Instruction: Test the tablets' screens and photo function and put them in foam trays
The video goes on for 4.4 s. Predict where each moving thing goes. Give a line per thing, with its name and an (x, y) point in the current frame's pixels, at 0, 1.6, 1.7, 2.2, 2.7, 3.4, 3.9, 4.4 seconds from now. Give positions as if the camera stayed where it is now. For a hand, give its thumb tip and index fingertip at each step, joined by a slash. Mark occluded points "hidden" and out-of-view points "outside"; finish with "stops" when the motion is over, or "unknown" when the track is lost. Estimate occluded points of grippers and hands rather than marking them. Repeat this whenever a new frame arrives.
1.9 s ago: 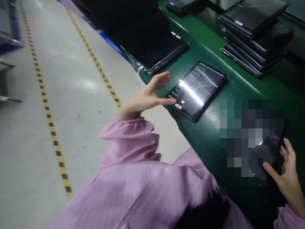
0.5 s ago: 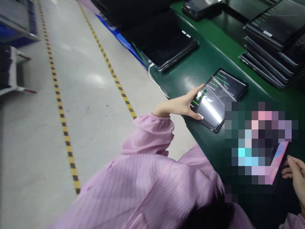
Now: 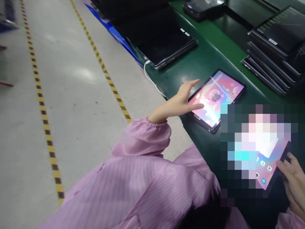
black tablet with white label: (262, 151) outside outside hidden hidden outside outside hidden
black tablet with white label: (281, 30) (281, 30) (281, 30) (281, 30) (281, 30) outside outside (275, 165)
left hand: (205, 105)/(202, 81) (217, 66)/(218, 63) (216, 71)/(218, 64) (225, 87)/(236, 87) (220, 73)/(233, 71) (209, 57)/(215, 58) (214, 62)/(219, 63) (221, 82)/(226, 70)
right hand: (277, 157)/(281, 151) outside outside outside outside outside outside (284, 217)/(276, 196)

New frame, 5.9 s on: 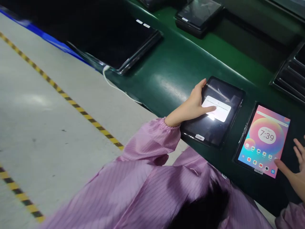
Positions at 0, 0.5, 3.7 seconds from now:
left hand: (215, 108)/(207, 78) (202, 131)/(192, 98) (192, 103)/(196, 100)
right hand: (270, 159)/outside (224, 132)/(240, 110) (268, 163)/(293, 138)

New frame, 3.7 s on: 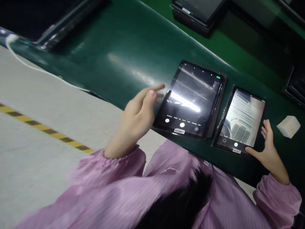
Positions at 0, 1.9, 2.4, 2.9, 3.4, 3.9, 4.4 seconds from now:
black tablet with white label: (241, 121) outside (304, 92) (255, 115) (242, 121) stops
white sponge block: (288, 127) (288, 127) (288, 127) (288, 127) (288, 127) (285, 125) (274, 125)
left hand: (151, 86)/(163, 85) (279, 149)/(251, 62) (237, 151)/(242, 96) (190, 146)/(197, 133) (211, 161)/(219, 143) (226, 158)/(229, 144) (234, 152)/(235, 142)
right hand: (245, 145)/(267, 120) outside unknown

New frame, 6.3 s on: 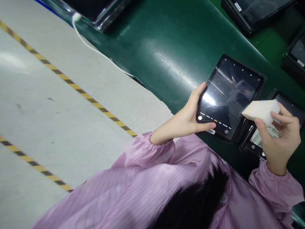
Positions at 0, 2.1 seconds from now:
black tablet with white label: (228, 97) (220, 101)
white sponge block: (261, 111) outside
left hand: (216, 126)/(208, 80) (207, 85)/(203, 99)
right hand: (253, 122)/(269, 117) (295, 143)/(280, 144)

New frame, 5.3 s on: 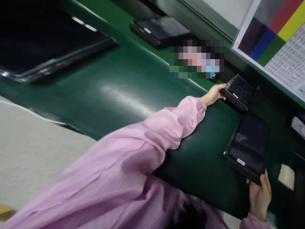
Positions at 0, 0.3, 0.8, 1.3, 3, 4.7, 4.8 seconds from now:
black tablet with white label: (249, 144) (243, 145) (245, 147) (239, 144) (238, 143) (240, 141) (240, 144)
black tablet with white label: (238, 92) (222, 99) (190, 137) stops
left hand: (226, 85)/(228, 89) (200, 93)/(208, 91) (132, 144)/(147, 127) (212, 118)/(214, 108) unknown
right hand: (261, 173)/(264, 160) (265, 158)/(266, 150) (260, 142)/(265, 138) (257, 140)/(261, 134) (253, 144)/(259, 135) (240, 165)/(259, 144) (248, 155)/(261, 141)

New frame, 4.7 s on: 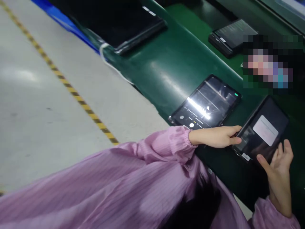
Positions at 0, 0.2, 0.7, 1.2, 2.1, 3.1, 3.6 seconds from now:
black tablet with white label: (262, 130) (261, 134) (267, 110) outside hidden outside (302, 103)
left hand: (244, 141)/(246, 137) (244, 142)/(249, 138) (231, 132)/(249, 116) (252, 142)/(250, 76) (275, 160)/(275, 80) (269, 158)/(272, 75) (262, 173)/(266, 108)
right hand: (256, 154)/(286, 140) (269, 146)/(290, 139) outside unknown

